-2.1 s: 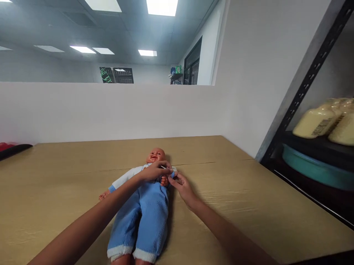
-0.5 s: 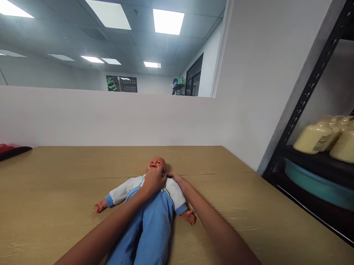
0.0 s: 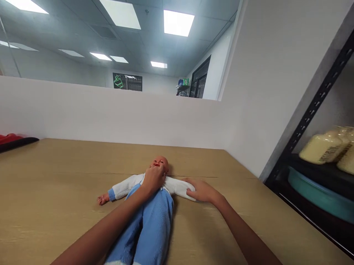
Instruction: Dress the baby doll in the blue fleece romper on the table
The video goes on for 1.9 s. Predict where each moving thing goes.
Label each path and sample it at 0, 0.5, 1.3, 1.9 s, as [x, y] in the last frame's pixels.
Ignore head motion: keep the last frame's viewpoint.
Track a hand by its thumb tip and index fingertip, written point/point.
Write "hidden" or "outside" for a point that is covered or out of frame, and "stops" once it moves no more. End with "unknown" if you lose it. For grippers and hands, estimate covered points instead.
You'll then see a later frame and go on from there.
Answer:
left hand: [164, 174]/[164, 170] [134, 185]/[135, 183] [138, 186]/[136, 191] [141, 186]/[138, 192]
right hand: [189, 193]/[180, 185] [186, 185]/[185, 182] [170, 194]/[171, 192] [172, 189]/[172, 191]

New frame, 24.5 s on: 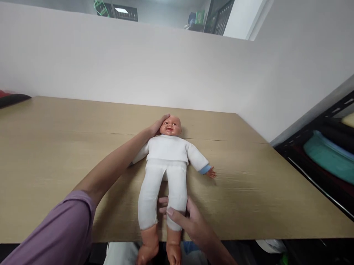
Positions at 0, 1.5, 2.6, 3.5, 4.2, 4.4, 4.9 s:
baby doll in white top: [167, 162] [165, 153] stops
left hand: [170, 115]/[178, 127] outside outside outside outside/[157, 258] outside outside/[148, 242]
right hand: [167, 212]/[166, 195] outside/[215, 261] outside outside/[163, 261] outside outside/[158, 263] outside/[147, 254]

